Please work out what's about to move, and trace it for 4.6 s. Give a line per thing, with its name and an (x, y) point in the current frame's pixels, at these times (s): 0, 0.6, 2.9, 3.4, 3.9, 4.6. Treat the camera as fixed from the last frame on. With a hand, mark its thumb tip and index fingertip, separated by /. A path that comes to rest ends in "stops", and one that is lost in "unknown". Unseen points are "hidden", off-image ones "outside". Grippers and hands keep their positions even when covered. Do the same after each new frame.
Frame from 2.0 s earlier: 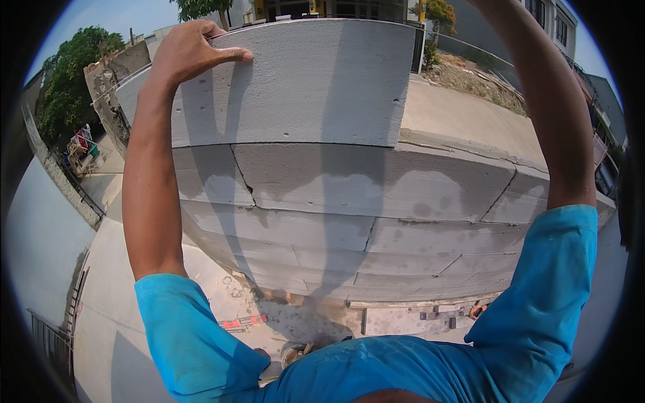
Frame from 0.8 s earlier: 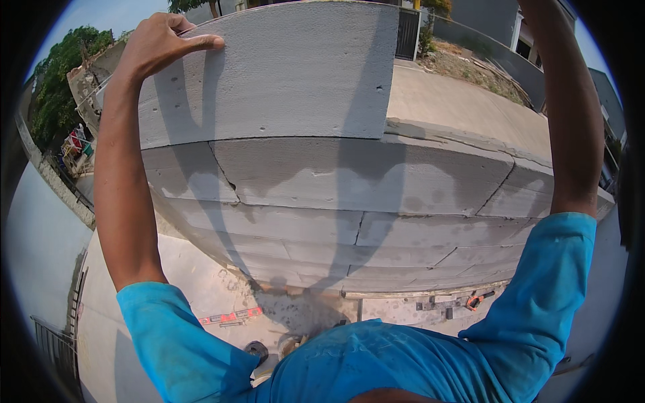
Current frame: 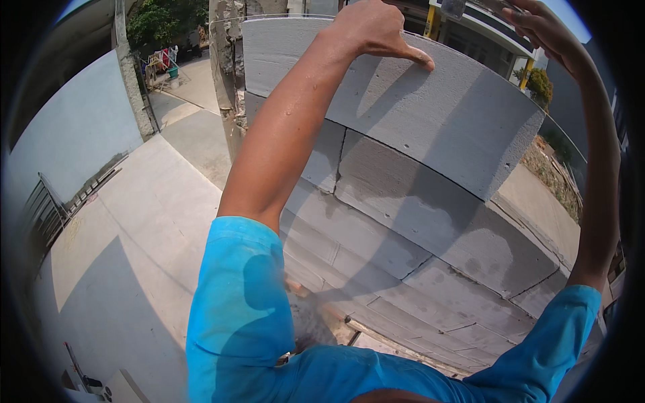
hammer with wooden handle: (482, 9) hidden outside outside outside outside
left hand: (428, 59)/(396, 16) (436, 78)/(405, 28) (457, 256)/(456, 247) (355, 384)/(360, 384) (302, 392)/(303, 388) outside
right hand: (509, 19)/(506, 4) outside outside outside outside outside

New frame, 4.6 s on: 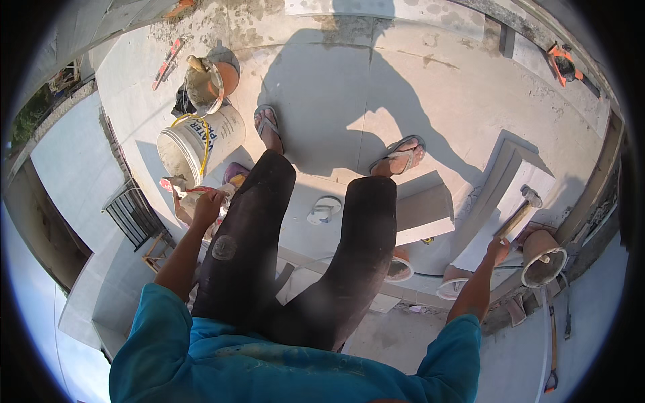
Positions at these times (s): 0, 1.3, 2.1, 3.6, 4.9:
orange mortar bucket: (210, 85) (128, 109) hidden (48, 202) (52, 242)
trowel with wooden handle: (200, 69) (141, 95) (18, 216) hidden hidden
left hand: (223, 192)/(222, 197) (158, 124)/(164, 120) (24, 196)/(27, 175) (79, 213)/(86, 200) (94, 236)/(102, 222)
right hand: (498, 237)/(504, 237) (157, 94)/(155, 74) (24, 224)/(37, 214) unknown

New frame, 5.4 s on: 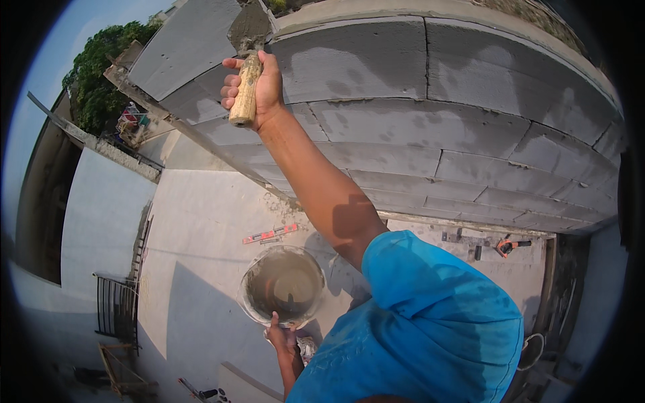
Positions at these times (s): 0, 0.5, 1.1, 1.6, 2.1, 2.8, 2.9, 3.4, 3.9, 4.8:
hammer with wooden handle: hidden hidden hidden (496, 331) (496, 331) (496, 331) (496, 331) (496, 328) (513, 338) (509, 345)
orange mortar bucket: (282, 286) (283, 288) (288, 287) (320, 273) (340, 265) (356, 267) stops
trowel with wooden handle: (250, 55) (237, 23) (233, 63) (336, 279) (348, 260) hidden hidden hidden hidden hidden
left hand: (274, 312)/(275, 309) (274, 314)/(277, 313) (279, 314)/(280, 311) (311, 299)/(307, 294) (332, 276)/(336, 275) (426, 300)/(420, 295) (452, 306)/(449, 300) (478, 304)/(474, 301) (491, 296)/(484, 293) (496, 293)/(484, 293)
right hand: (261, 52)/(228, 64) (252, 12)/(216, 18) (244, 62)/(207, 83) (329, 284)/(349, 270) (422, 388)/(428, 392) (423, 362)/(433, 371) (423, 363)/(431, 373) (484, 339)/(490, 341) (501, 346)/(502, 351) (466, 386)/(457, 388)

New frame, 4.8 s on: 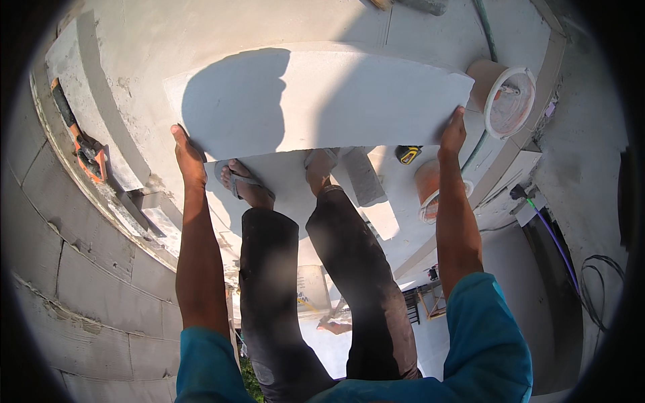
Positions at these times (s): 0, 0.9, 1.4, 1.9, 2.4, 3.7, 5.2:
large white lightweight concrete block: (322, 103) (309, 126) (309, 115) (271, 251) outside outside outside
left hand: (171, 128)/(193, 125) (201, 203)/(134, 173) (205, 163)/(168, 121) (181, 389)/(137, 339) outside outside outside
right hand: (461, 110)/(453, 110) (455, 154)/(489, 123) (498, 121)/(488, 99) (507, 180)/(487, 153) unknown

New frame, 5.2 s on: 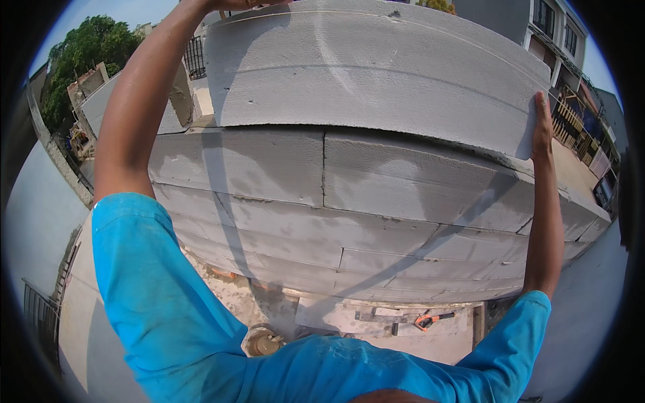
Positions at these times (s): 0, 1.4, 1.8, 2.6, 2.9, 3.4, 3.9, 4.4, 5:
large white lightweight concrete block: (378, 73) (336, 100) (337, 94) (322, 81) (328, 81) (370, 84) (372, 78) (366, 90) (370, 84)
right hand: (539, 93)/(532, 86) (518, 105)/(508, 91) (515, 103)/(508, 91) (521, 110)/(519, 102) (507, 100)/(509, 100) (524, 91)/(522, 82) (508, 99)/(501, 86) (505, 100)/(511, 96) (507, 105)/(500, 96)

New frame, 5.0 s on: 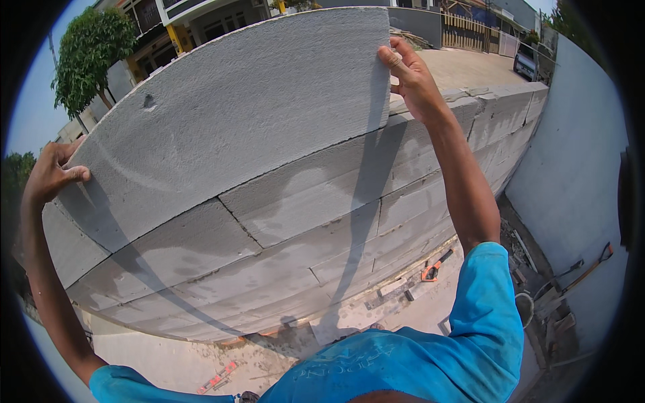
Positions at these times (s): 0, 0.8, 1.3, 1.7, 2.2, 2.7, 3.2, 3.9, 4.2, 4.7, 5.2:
hammer with wooden handle: hidden hidden hidden hidden hidden (483, 322) (483, 322) (488, 324) (495, 313) (473, 309) (491, 156)
large white lightweight concrete block: (230, 116) (196, 138) (213, 120) stops
left hand: (91, 179)/(88, 149) (88, 155)/(79, 162) (56, 184)/(66, 177) (295, 328)/(317, 315) (348, 398)/(346, 398) outside outside outside (342, 401)/outside (368, 331)/(358, 327) (172, 110)/(134, 74)
right hand: (382, 50)/(372, 44) (403, 57)/(397, 49) (424, 64)/(424, 50) (330, 330)/(321, 317) (411, 339)/(414, 334) (438, 333)/(440, 334) (435, 387)/(435, 386) (490, 333)/(497, 331) (493, 318)/(494, 321) (468, 312)/(467, 305) (508, 141)/(497, 145)

